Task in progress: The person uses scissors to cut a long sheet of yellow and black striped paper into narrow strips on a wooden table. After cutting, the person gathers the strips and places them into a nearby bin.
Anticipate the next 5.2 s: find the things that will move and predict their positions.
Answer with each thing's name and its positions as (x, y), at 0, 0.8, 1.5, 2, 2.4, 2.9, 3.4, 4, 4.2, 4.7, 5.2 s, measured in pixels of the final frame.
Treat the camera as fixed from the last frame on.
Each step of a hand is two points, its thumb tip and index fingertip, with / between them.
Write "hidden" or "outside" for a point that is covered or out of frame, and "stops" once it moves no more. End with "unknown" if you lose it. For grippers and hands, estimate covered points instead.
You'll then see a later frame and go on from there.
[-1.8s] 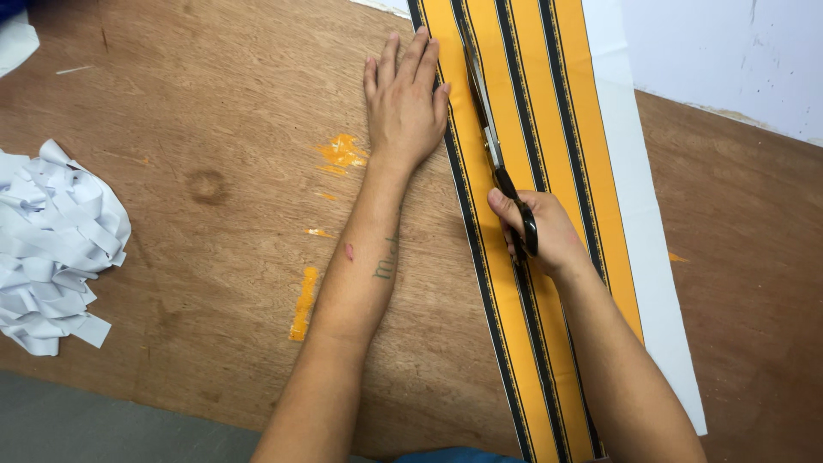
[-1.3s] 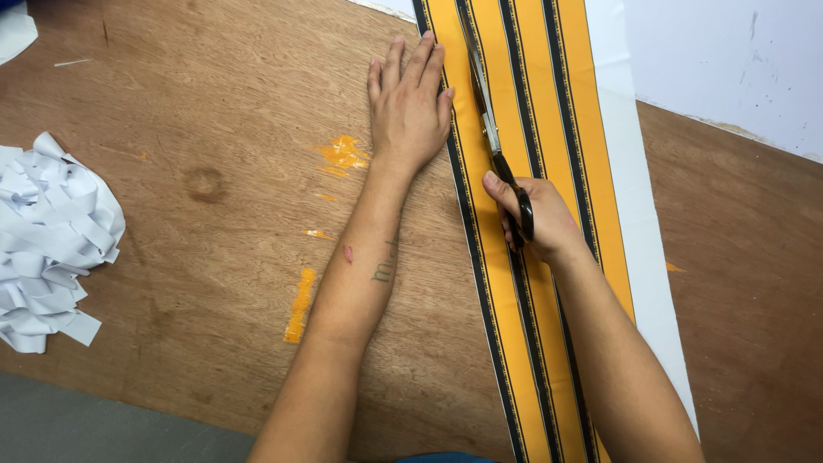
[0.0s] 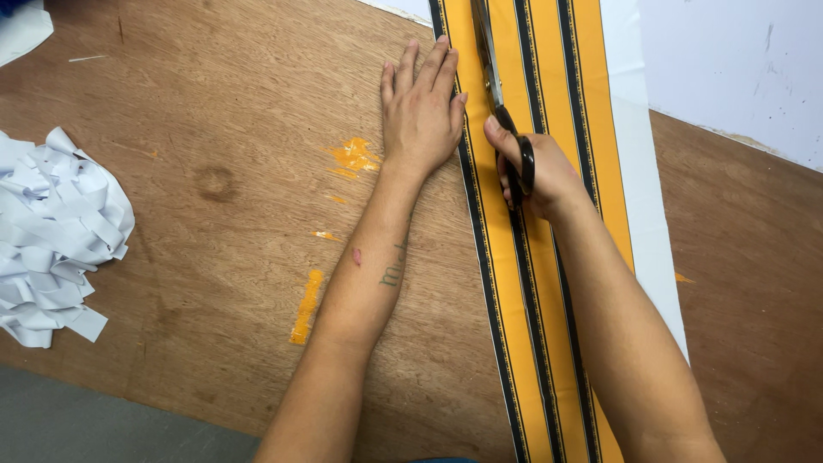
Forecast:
large black-handled scissors: (495, 93) (490, 68) (653, 325) outside outside outside outside outside outside outside outside
yellow and black striped sheet with white margin: (579, 180) (579, 180) (579, 180) (579, 180) (579, 180) (579, 180) (677, 315) (603, 403) stops
narrow yellow strip with black edge: (486, 199) (486, 199) (564, 274) outside outside hidden hidden hidden hidden hidden hidden
left hand: (460, 95)/(450, 51) (461, 96)/(449, 53) (473, 117)/(469, 104) (513, 423)/(512, 405) (459, 461)/(459, 454) outside outside/(645, 442) outside/(557, 457) outside/(549, 456) stops
right hand: (489, 122)/(506, 169) (477, 95)/(501, 141) (632, 375)/(633, 385) outside outside outside outside outside outside outside outside

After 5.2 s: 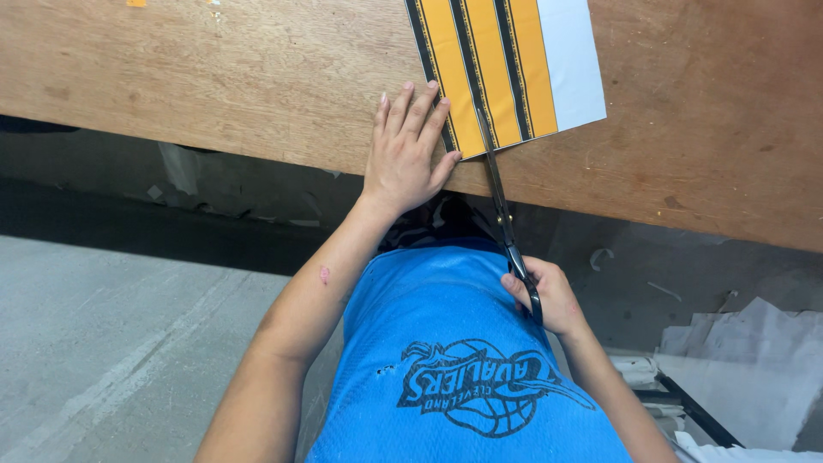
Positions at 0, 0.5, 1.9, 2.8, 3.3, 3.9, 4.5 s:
large black-handled scissors: (504, 219) (502, 217) (485, 134) (476, 89) (474, 71) (459, 28) outside
left hand: (455, 155)/(442, 101) (455, 156)/(442, 101) (453, 155)/(439, 97) (452, 153)/(439, 97) (452, 148)/(439, 93) (452, 150)/(439, 89) outside
right hand: (500, 277)/(511, 287) (500, 273)/(511, 287) (484, 190)/(495, 216) (479, 141)/(490, 173) (476, 130)/(488, 162) (454, 94)/(473, 126) (456, 48)/(473, 89)

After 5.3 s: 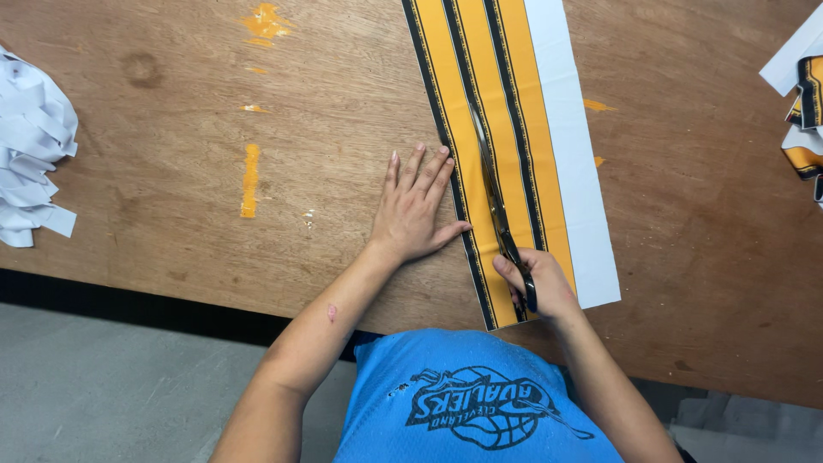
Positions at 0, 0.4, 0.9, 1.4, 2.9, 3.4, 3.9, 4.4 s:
large black-handled scissors: (496, 208) (494, 193) (489, 178) (481, 138) (469, 85) (459, 48) (456, 29) (450, 15)
right hand: (494, 258)/(508, 280) (494, 245)/(505, 268) (478, 222)/(497, 245) (482, 182)/(495, 213) (464, 126)/(482, 162) (452, 87)/(474, 124) (449, 60)/(471, 106) (439, 57)/(468, 93)

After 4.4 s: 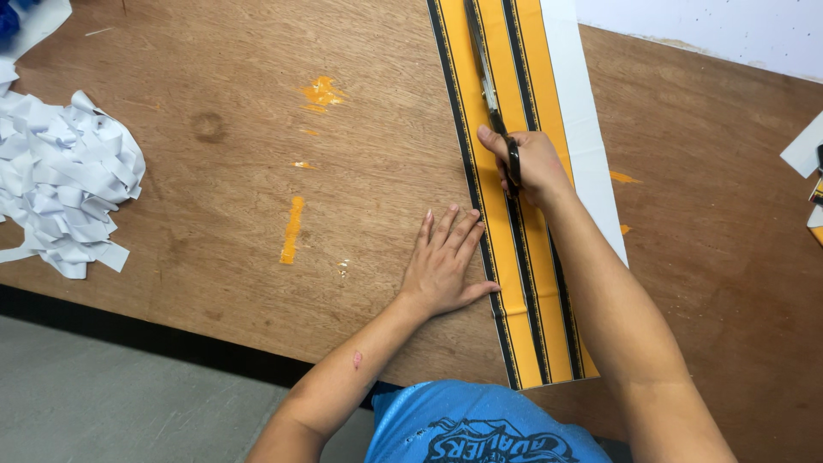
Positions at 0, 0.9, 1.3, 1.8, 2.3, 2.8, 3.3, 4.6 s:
large black-handled scissors: (491, 96) (483, 63) (481, 46) (478, 36) (471, 6) (471, 1) (507, 118) (731, 407)
narrow yellow strip with black edge: (486, 177) (486, 177) (486, 177) (486, 177) (486, 177) (486, 177) (472, 161) outside
left hand: (498, 290)/(477, 221) (498, 290)/(477, 221) (498, 290)/(475, 221) (498, 290)/(476, 221) (497, 290)/(476, 222) (498, 291)/(477, 223) (482, 267)/(477, 250) outside
right hand: (479, 131)/(504, 162) (470, 96)/(497, 127) (472, 65)/(493, 110) (461, 65)/(491, 96) (457, 27)/(483, 70) (455, 14)/(477, 58) (506, 170)/(511, 180) (669, 422)/(666, 429)

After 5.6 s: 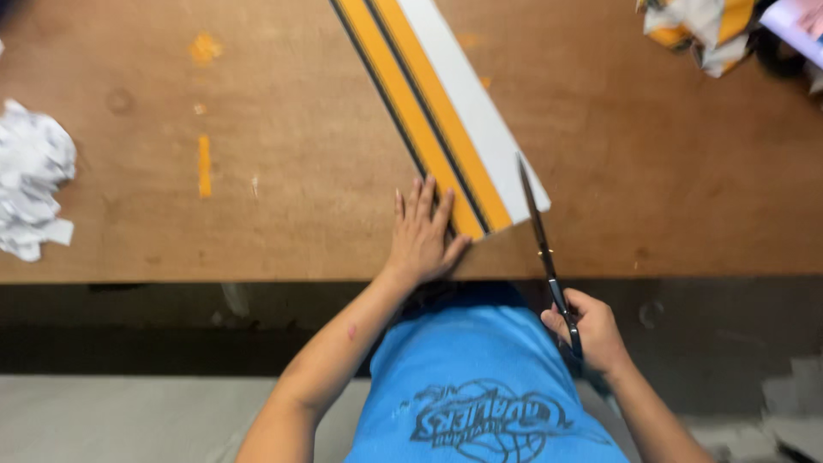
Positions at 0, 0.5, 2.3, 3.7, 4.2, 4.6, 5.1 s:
large black-handled scissors: (547, 260) (585, 284) (611, 194) (611, 194) (662, 214) (570, 340) (519, 310)
yellow and black striped sheet with white margin: (435, 103) (444, 122) (361, 63) (411, 120) (426, 140) (433, 155) (442, 168)
left hand: (467, 239)/(447, 191) (472, 258)/(472, 225) (380, 212)/(375, 209) (463, 262)/(459, 230) (466, 266)/(459, 255) (466, 264)/(461, 259) (465, 267)/(462, 261)
right hand: (542, 319)/(554, 325) (570, 333)/(593, 340) outside (558, 253)/(572, 232) (622, 264)/(662, 262) (583, 401)/(597, 396) (544, 368)/(558, 367)

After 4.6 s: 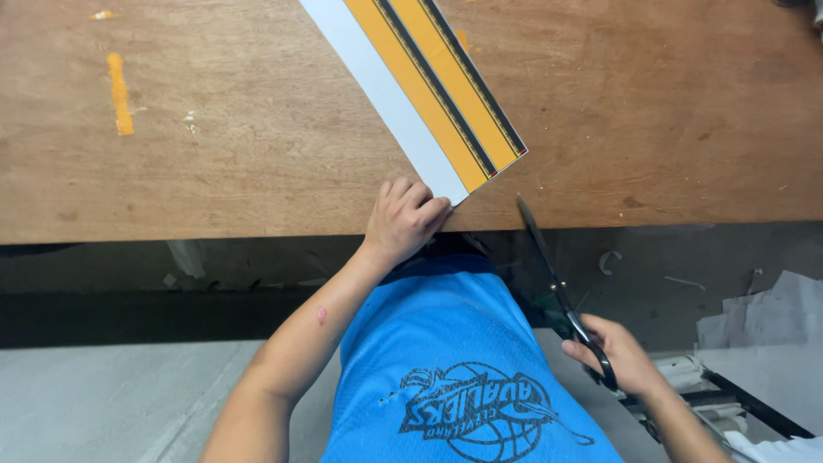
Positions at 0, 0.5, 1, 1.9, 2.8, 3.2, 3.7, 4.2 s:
large black-handled scissors: (558, 288) (510, 258) (499, 246) (474, 205) (457, 176) (444, 160) (434, 141) (412, 115)
yellow and black striped sheet with white margin: (409, 84) (420, 101) (430, 106) (429, 108) (427, 102) (426, 100) (422, 86) (422, 86)
left hand: (448, 210)/(443, 205) (446, 213)/(444, 207) (444, 210)/(443, 204) (443, 212)/(441, 205) (440, 211)/(441, 202) (437, 209)/(438, 200) (415, 152)/(388, 112) (414, 150)/(374, 96)
right hand: (561, 346)/(574, 341) (527, 317)/(539, 315) (521, 306)/(535, 307) (500, 270)/(512, 277) (485, 244)/(500, 254) (473, 229)/(488, 240) (470, 218)/(489, 234) (448, 195)/(468, 211)

